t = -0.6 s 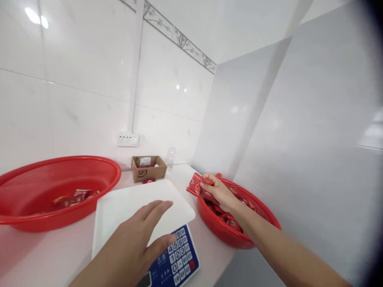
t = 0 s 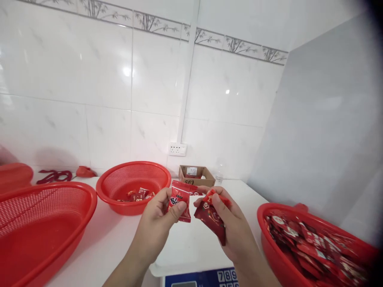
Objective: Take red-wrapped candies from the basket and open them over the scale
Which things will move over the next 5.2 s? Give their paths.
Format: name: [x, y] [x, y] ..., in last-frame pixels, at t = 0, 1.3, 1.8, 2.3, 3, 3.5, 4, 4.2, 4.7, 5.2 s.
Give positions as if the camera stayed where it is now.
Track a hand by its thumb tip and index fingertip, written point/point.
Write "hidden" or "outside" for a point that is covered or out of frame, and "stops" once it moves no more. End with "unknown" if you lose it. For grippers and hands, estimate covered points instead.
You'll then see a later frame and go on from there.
bright red candy packet with black character: [181, 202] [196, 210] [199, 214] [198, 212] [197, 218] [198, 217] [194, 214] [195, 216] [193, 213] [192, 201]
dark red candy packet with flower emblem: [211, 218] [212, 230] [219, 237] [217, 235] [217, 238] [217, 241] hidden hidden hidden hidden
orange-red candy packet: [218, 199] [214, 212] [216, 215] [218, 218] [214, 221] [216, 221] [213, 219] [214, 222] [214, 218] [213, 206]
left hand: [186, 197]/[185, 200] [199, 204]/[204, 204] [206, 211]/[212, 210] [202, 211]/[204, 219] [201, 221]/[209, 217] [202, 215]/[206, 217] [197, 209]/[200, 216] [198, 211]/[202, 217] [196, 209]/[198, 214] [189, 203]/[192, 194]
right hand: [211, 191]/[205, 194] [198, 204]/[189, 210] [200, 205]/[195, 223] [197, 216]/[198, 227] [199, 219]/[204, 229] [199, 220]/[203, 231] [196, 219]/[205, 227] [197, 220]/[203, 228] [196, 220]/[197, 225] [202, 200]/[194, 194]

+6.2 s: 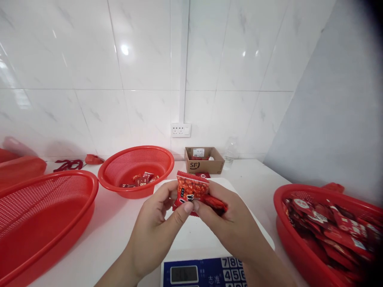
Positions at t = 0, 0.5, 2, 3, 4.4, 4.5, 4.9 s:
bright red candy packet with black character: [191, 194] [186, 204] [190, 214] [195, 221] [196, 202] [192, 195] [186, 192]
orange-red candy packet: [216, 204] [212, 212] [217, 214] [222, 213] [223, 212] [223, 204] [211, 199]
left hand: [193, 200]/[193, 186] [188, 200]/[192, 200] [189, 214]/[188, 224] [194, 211]/[192, 229] [202, 213]/[208, 217] [191, 201]/[196, 211] [179, 193]/[179, 193]
right hand: [192, 201]/[198, 208] [189, 213]/[193, 215] [191, 217]/[194, 224] [197, 213]/[204, 224] [192, 204]/[187, 207] [200, 196]/[192, 197] [196, 194]/[186, 186]

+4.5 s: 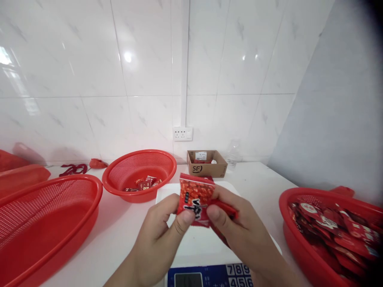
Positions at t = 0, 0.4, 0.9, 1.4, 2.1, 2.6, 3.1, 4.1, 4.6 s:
bright red candy packet with black character: [195, 200] [189, 196] [185, 200] [179, 210] [176, 208] [184, 203] [196, 212] [185, 220] [186, 220]
dark red candy packet with flower emblem: [219, 230] hidden hidden hidden hidden [222, 215] hidden hidden hidden
orange-red candy packet: [226, 209] [214, 203] [215, 207] [209, 215] [213, 214] [234, 201] [221, 221] [213, 229] [216, 226]
left hand: [194, 206]/[200, 216] [182, 197]/[182, 198] [186, 201]/[192, 197] [183, 207]/[188, 212] [188, 206]/[185, 203] [188, 203]/[182, 190] [196, 213]/[201, 209] [189, 213]/[201, 225] [188, 211]/[198, 229]
right hand: [203, 201]/[195, 201] [199, 199]/[189, 190] [200, 200]/[188, 194] [195, 209]/[189, 218] [195, 205]/[187, 211] [208, 192]/[199, 193] [192, 226]/[197, 228] [192, 232]/[196, 240] [188, 231]/[194, 237]

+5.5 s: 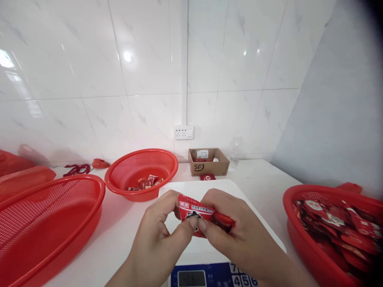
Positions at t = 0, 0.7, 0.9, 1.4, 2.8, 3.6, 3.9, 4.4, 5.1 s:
bright red candy packet with black character: [195, 214] [193, 211] [192, 211] [192, 213] [195, 207] [195, 195] [189, 201] [187, 214] [192, 220]
orange-red candy packet: [223, 219] [226, 210] [225, 212] [221, 214] [224, 216] [221, 217] [215, 219] [215, 228] hidden
left hand: [194, 213]/[192, 224] [199, 210]/[196, 203] [195, 207]/[196, 208] [193, 206]/[191, 220] [198, 207]/[205, 211] [193, 201]/[196, 220] [191, 203]/[195, 228] [195, 207]/[196, 228] [191, 206]/[196, 235]
right hand: [204, 218]/[209, 229] [201, 208]/[203, 217] [201, 208]/[198, 214] [200, 211]/[198, 220] [199, 211]/[201, 222] [192, 210]/[199, 224] [188, 216]/[190, 226] [179, 226]/[192, 240] [167, 249]/[185, 245]

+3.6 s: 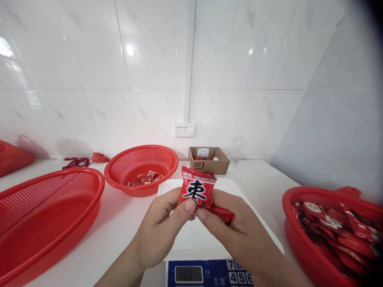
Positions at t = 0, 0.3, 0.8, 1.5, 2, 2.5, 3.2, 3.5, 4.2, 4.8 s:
bright red candy packet with black character: [196, 191] [191, 196] [188, 209] [193, 216] [193, 217] [194, 216] [200, 209] [197, 203] [193, 207] [192, 196]
dark red candy packet with flower emblem: hidden hidden hidden hidden hidden hidden [218, 232] [217, 227] [215, 228] [218, 221]
orange-red candy packet: [223, 214] [217, 216] [216, 224] hidden hidden hidden hidden hidden [223, 211] [229, 205]
left hand: [195, 197]/[197, 216] [193, 198]/[196, 224] [198, 203]/[197, 224] [193, 201]/[197, 231] [180, 202]/[202, 228] [187, 196]/[190, 229] [204, 209]/[197, 232] [203, 205]/[196, 224] [199, 204]/[195, 224] [198, 202]/[195, 200]
right hand: [193, 206]/[199, 220] [190, 211]/[190, 221] [179, 221]/[192, 236] [168, 244]/[185, 240] [170, 228]/[183, 239] [186, 236]/[192, 238] [205, 201]/[205, 227] [201, 196]/[204, 222] [196, 197]/[198, 220] [201, 191]/[195, 197]

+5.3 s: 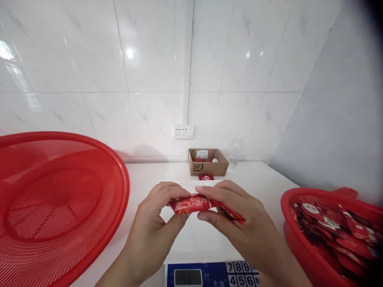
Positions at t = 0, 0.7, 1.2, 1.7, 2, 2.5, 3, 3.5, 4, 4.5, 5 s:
bright red candy packet with black character: [191, 204] [187, 200] [203, 220] [203, 220] [203, 220] [203, 220] [203, 220] hidden hidden hidden hidden
dark red candy packet with flower emblem: hidden hidden [223, 204] [211, 202] [194, 191] [201, 203] [195, 200] [196, 204] [196, 220] [186, 210] [175, 210]
orange-red candy packet: [230, 213] [224, 207] [244, 192] [246, 202] [256, 194] [222, 211] [216, 211] hidden hidden hidden hidden
left hand: [189, 204]/[196, 201] [193, 199]/[191, 194] [195, 199]/[192, 186] [215, 212]/[208, 194] [197, 201]/[194, 187] [198, 207]/[201, 195] [192, 201]/[196, 192] [195, 204]/[199, 209] [193, 208]/[214, 244] [183, 194]/[193, 222] [196, 207]/[200, 229]
right hand: [200, 206]/[193, 192] [198, 200]/[194, 201] [221, 174]/[209, 168] [231, 181]/[214, 170] [235, 176]/[226, 168] [194, 204]/[199, 210] [189, 204]/[191, 209] [187, 221]/[180, 219] [185, 234]/[188, 247] [196, 222]/[193, 230] [191, 204]/[194, 229]

